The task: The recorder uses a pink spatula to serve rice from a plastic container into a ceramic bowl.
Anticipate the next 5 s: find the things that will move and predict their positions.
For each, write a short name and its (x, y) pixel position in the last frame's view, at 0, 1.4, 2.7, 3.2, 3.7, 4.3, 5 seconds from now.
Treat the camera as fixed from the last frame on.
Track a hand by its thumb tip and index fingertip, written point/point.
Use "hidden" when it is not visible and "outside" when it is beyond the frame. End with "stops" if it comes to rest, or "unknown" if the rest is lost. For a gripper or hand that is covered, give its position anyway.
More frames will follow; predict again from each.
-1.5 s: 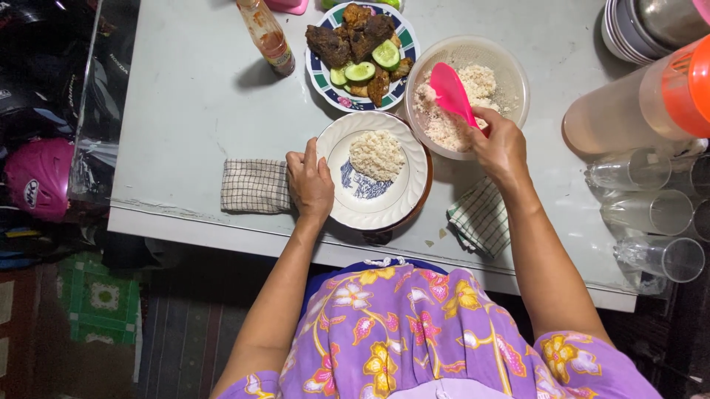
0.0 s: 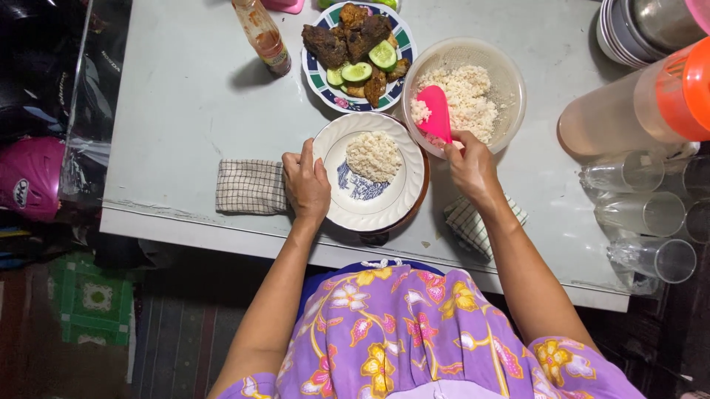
pink plastic rice spatula: (436, 117) (375, 167) (386, 165) (386, 164) (372, 163) (378, 151) (396, 145)
right hand: (450, 145)/(451, 136) (410, 199)/(398, 178) (423, 196)/(411, 175) (422, 193)/(411, 172) (406, 192)/(394, 171) (414, 180)/(402, 159) (425, 179)/(418, 153)

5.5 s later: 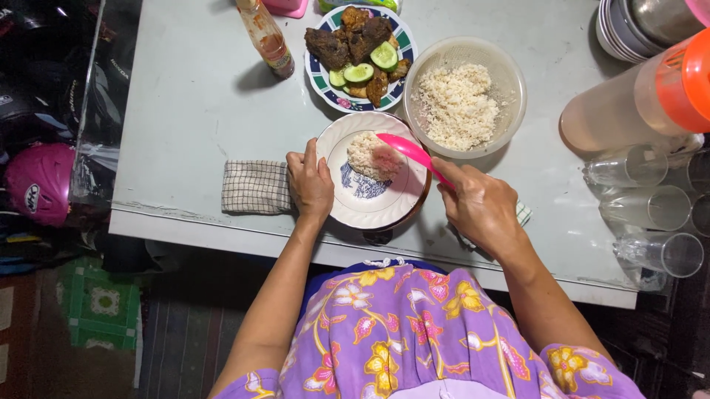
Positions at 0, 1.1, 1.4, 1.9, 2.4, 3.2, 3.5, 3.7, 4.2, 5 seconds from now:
pink plastic rice spatula: (409, 150) (392, 167) (385, 164) (372, 160) (365, 164) (370, 149) (369, 150) (377, 143) (389, 138) (405, 149)
right hand: (442, 187)/(434, 162) (427, 197)/(417, 179) (423, 197)/(411, 175) (408, 192)/(396, 169) (402, 194)/(390, 173) (403, 180)/(393, 160) (402, 180)/(393, 161) (409, 175)/(399, 155) (418, 171)/(411, 146) (439, 181)/(431, 161)

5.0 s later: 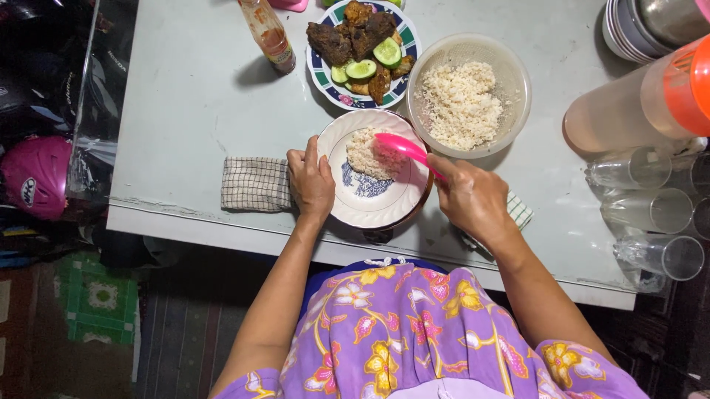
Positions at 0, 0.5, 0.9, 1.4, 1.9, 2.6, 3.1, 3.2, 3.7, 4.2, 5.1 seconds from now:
pink plastic rice spatula: (406, 147) (409, 149) (404, 148) (398, 153) (395, 157) (401, 175) (388, 170) (384, 168) (387, 181) (367, 168) (366, 154)
right hand: (440, 180)/(432, 160) (441, 180)/(433, 160) (436, 180)/(429, 159) (432, 186)/(423, 163) (431, 187)/(421, 166) (445, 198)/(426, 181) (427, 197)/(412, 177) (427, 195)/(411, 175) (427, 205)/(410, 185) (404, 200)/(390, 177) (402, 183)/(390, 163)

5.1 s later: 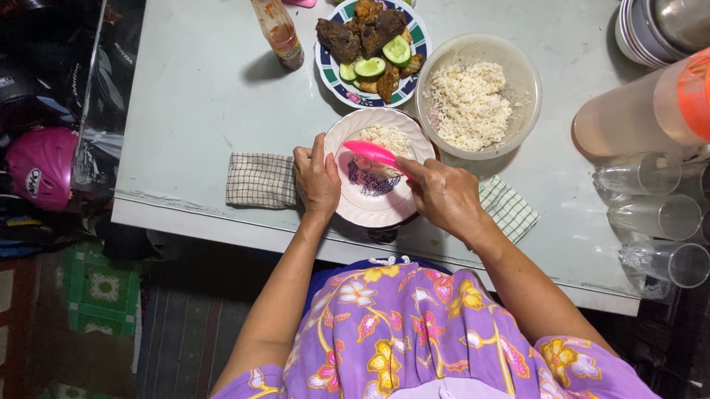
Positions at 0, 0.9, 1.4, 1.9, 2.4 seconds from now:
pink plastic rice spatula: (375, 153) (390, 138) (380, 149) (399, 145) (423, 142)
right hand: (410, 183)/(399, 162) (425, 167)/(413, 146) (428, 178)/(403, 155) (439, 183)/(425, 156) (453, 191)/(445, 161)

